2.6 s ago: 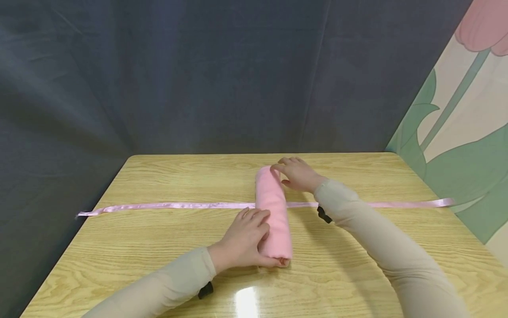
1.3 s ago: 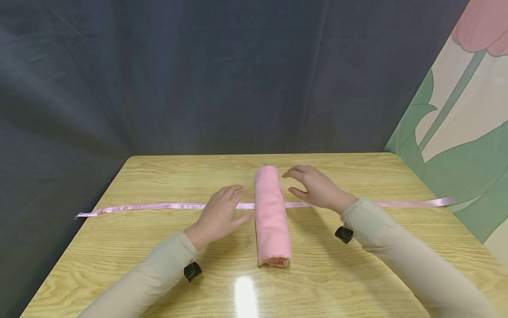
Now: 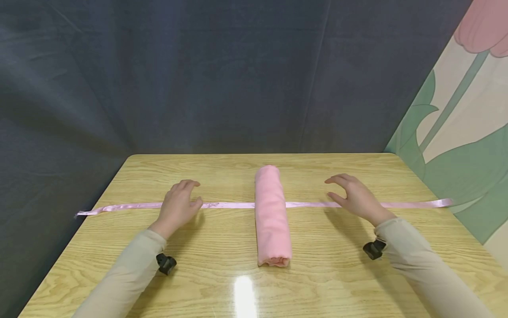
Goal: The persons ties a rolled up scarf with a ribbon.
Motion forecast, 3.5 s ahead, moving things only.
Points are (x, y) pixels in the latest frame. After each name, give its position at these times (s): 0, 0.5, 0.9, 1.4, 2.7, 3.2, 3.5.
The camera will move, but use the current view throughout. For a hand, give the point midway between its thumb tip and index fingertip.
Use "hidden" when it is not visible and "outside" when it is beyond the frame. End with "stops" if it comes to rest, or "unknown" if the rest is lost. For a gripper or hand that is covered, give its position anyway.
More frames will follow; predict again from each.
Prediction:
left hand: (205, 191) (196, 193) (191, 194) (185, 198) (180, 212) (176, 206) (176, 199)
right hand: (333, 188) (345, 192) (351, 195) (360, 200) (374, 210) (377, 204) (376, 198)

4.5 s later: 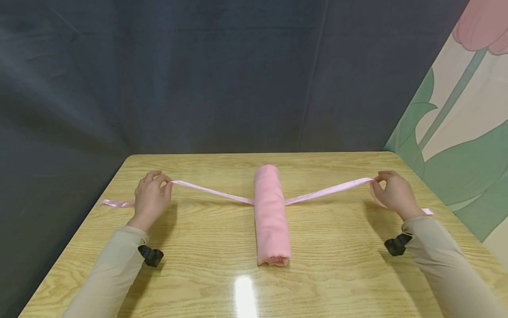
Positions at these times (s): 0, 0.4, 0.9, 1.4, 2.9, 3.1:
left hand: (176, 184) (177, 182) (179, 178) (180, 175) (185, 170) (186, 169)
right hand: (380, 183) (381, 177) (379, 169) (376, 163) (369, 155) (368, 154)

